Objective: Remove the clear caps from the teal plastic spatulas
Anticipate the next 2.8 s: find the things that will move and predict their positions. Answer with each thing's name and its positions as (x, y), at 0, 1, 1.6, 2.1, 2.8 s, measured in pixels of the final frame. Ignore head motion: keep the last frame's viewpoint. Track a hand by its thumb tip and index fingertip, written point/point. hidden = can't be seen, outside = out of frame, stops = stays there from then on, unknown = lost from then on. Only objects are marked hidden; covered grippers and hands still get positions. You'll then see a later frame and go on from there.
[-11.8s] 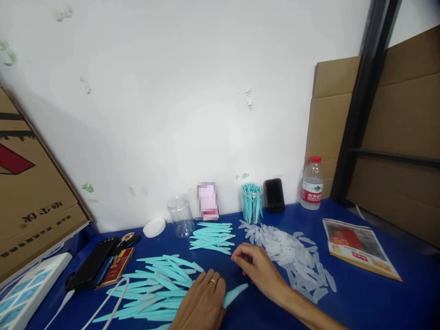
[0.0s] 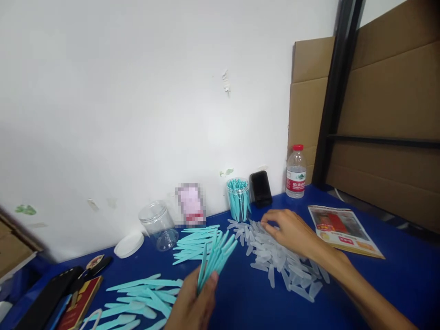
bunch of teal plastic spatulas: (214, 257) (197, 249) hidden hidden hidden
left hand: (213, 271)/(215, 270) (191, 252)/(196, 239) outside/(130, 322) outside outside
right hand: (266, 224)/(262, 229) (265, 219)/(262, 226) (243, 243)/(244, 247) (224, 287)/(227, 297) (226, 285)/(226, 292)

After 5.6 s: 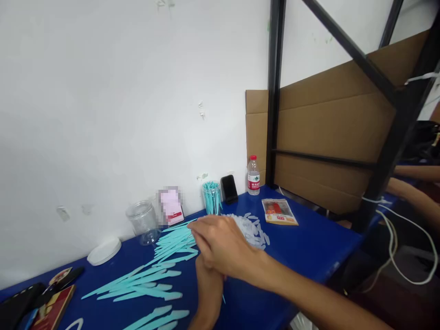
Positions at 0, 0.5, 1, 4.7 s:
left hand: (222, 245)/(223, 262) (224, 254)/(223, 256) (231, 255)/(227, 255) unknown
right hand: (194, 233)/(192, 241) (192, 235)/(191, 254) (208, 243)/(184, 245) (204, 236)/(220, 245)

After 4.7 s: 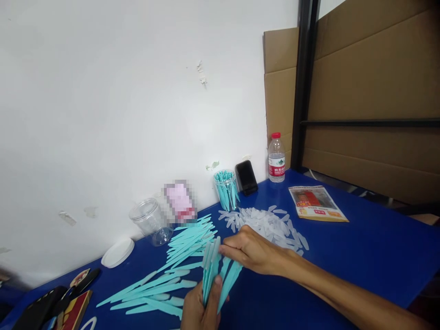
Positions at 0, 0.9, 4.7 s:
right hand: (220, 250)/(243, 260) (253, 207)/(257, 211) (248, 207)/(260, 219)

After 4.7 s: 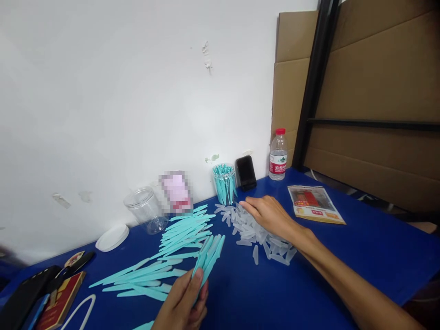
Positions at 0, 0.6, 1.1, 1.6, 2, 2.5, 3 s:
bunch of teal plastic spatulas: hidden (206, 257) (178, 236) (184, 230) hidden hidden hidden
bunch of teal plastic spatulas: (144, 278) (144, 278) (144, 278) (144, 278) (144, 278) outside outside
right hand: (244, 202)/(255, 215) (225, 230)/(222, 237) (251, 201)/(251, 208) (264, 210)/(257, 213) (255, 205)/(252, 209) outside/(143, 325) outside/(156, 300)

